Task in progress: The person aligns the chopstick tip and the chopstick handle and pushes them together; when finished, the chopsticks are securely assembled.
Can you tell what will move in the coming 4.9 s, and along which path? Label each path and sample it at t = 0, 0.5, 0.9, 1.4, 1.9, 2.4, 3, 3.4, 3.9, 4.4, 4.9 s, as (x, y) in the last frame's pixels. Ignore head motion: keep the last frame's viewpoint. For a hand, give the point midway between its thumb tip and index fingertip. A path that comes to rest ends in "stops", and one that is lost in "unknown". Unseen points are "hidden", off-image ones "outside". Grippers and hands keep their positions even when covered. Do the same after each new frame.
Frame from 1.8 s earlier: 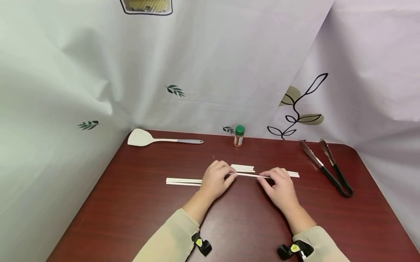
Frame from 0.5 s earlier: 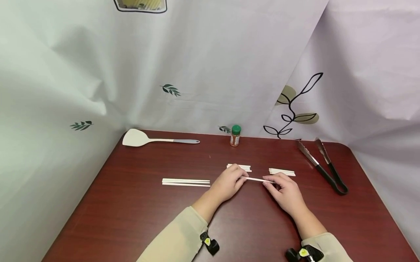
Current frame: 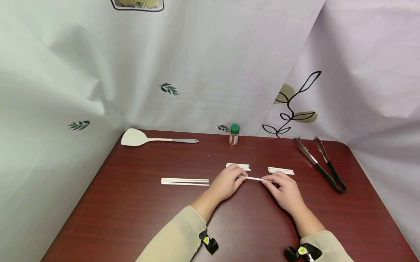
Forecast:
white chopstick tip: (266, 180) (266, 180) (266, 181) (267, 181) (268, 180) (268, 180) (265, 183) (265, 188) (267, 188) (274, 187) (275, 184)
left hand: (244, 179) (244, 178) (244, 179) (245, 180) (245, 180) (244, 180) (245, 182) (249, 188) (249, 189) (245, 185) (246, 185)
right hand: (261, 183) (262, 183) (263, 183) (263, 183) (264, 183) (266, 183) (258, 185) (256, 190) (258, 192) (265, 191) (266, 186)

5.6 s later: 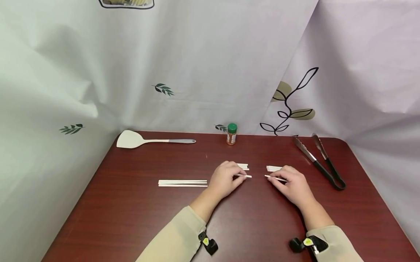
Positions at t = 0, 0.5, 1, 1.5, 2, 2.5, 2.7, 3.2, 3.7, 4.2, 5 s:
left hand: (244, 178) (240, 172) (240, 172) (241, 172) (240, 172) (240, 172) (240, 172) (239, 173) (239, 179) (230, 179) (207, 178)
right hand: (269, 180) (272, 176) (274, 175) (273, 174) (273, 174) (274, 173) (274, 173) (273, 172) (263, 173) (248, 175) (226, 178)

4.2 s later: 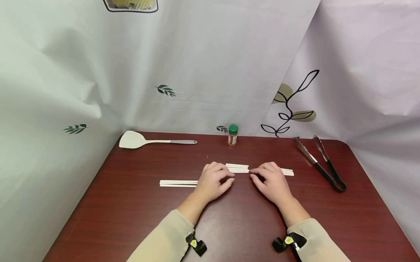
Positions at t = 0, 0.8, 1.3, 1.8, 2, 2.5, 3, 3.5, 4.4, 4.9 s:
white chopstick handle: (172, 181) (172, 181) (172, 181) (172, 181) (172, 181) (170, 181) (169, 182) (169, 181) (180, 182) (199, 184)
white chopstick tip: (194, 181) (194, 181) (194, 181) (194, 181) (194, 181) (194, 182) (195, 182) (195, 179) (211, 180) (230, 182)
left hand: (231, 179) (209, 178) (192, 178) (174, 180) (170, 179) (173, 182) (173, 184) (172, 183) (190, 183) (210, 185)
right hand: (249, 175) (227, 179) (213, 180) (198, 184) (192, 185) (190, 185) (192, 185) (194, 181) (211, 183) (230, 186)

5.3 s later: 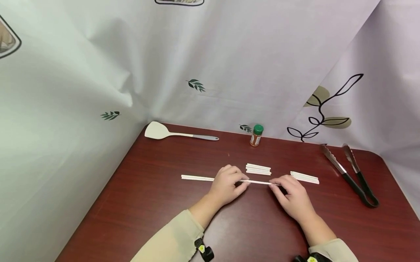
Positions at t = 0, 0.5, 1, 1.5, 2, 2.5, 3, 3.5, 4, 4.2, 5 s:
white chopstick handle: (247, 180) (258, 182) (262, 182) (262, 184) (261, 184) (260, 182) (262, 179) (262, 175) stops
white chopstick tip: (270, 183) (280, 187) (283, 186) (283, 188) (284, 189) (292, 186) (292, 184) (303, 181) (304, 182) (304, 181) hidden
left hand: (247, 183) (259, 184) (264, 186) (264, 187) (264, 187) (262, 184) (263, 182) (263, 176) (265, 176) (265, 176) (261, 176)
right hand: (269, 187) (278, 190) (278, 190) (278, 190) (279, 191) (285, 187) (287, 186) (298, 184) (300, 183) (301, 183) (291, 177)

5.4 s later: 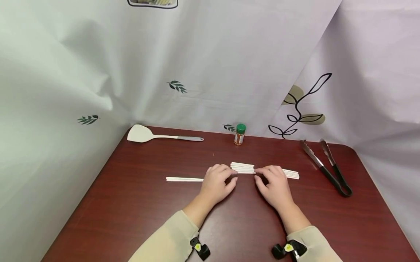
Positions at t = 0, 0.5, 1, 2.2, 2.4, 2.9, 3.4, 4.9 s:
white chopstick handle: (178, 178) (178, 178) hidden (179, 179) (179, 179) (180, 178) (183, 177) (223, 178)
white chopstick tip: (199, 179) (199, 179) (199, 179) (202, 182) (202, 182) (203, 179) (205, 179) (245, 180)
left hand: (234, 177) (218, 178) (197, 176) (177, 181) (177, 181) (176, 180) (180, 179) (220, 181)
right hand: (254, 175) (230, 179) (208, 185) (201, 185) (201, 185) (202, 183) (202, 181) (243, 182)

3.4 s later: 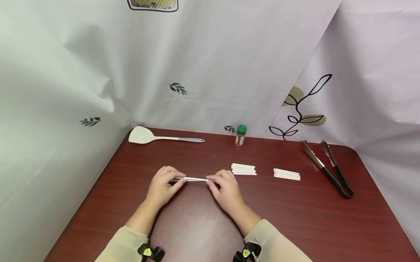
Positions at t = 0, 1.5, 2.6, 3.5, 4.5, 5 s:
white chopstick handle: (184, 178) (223, 179) (248, 180) (251, 183) stops
white chopstick tip: (206, 180) (246, 181) (272, 182) (274, 187) stops
left hand: (181, 180) (221, 182) (247, 183) (251, 186) stops
right hand: (203, 182) (243, 183) (272, 185) (271, 189) stops

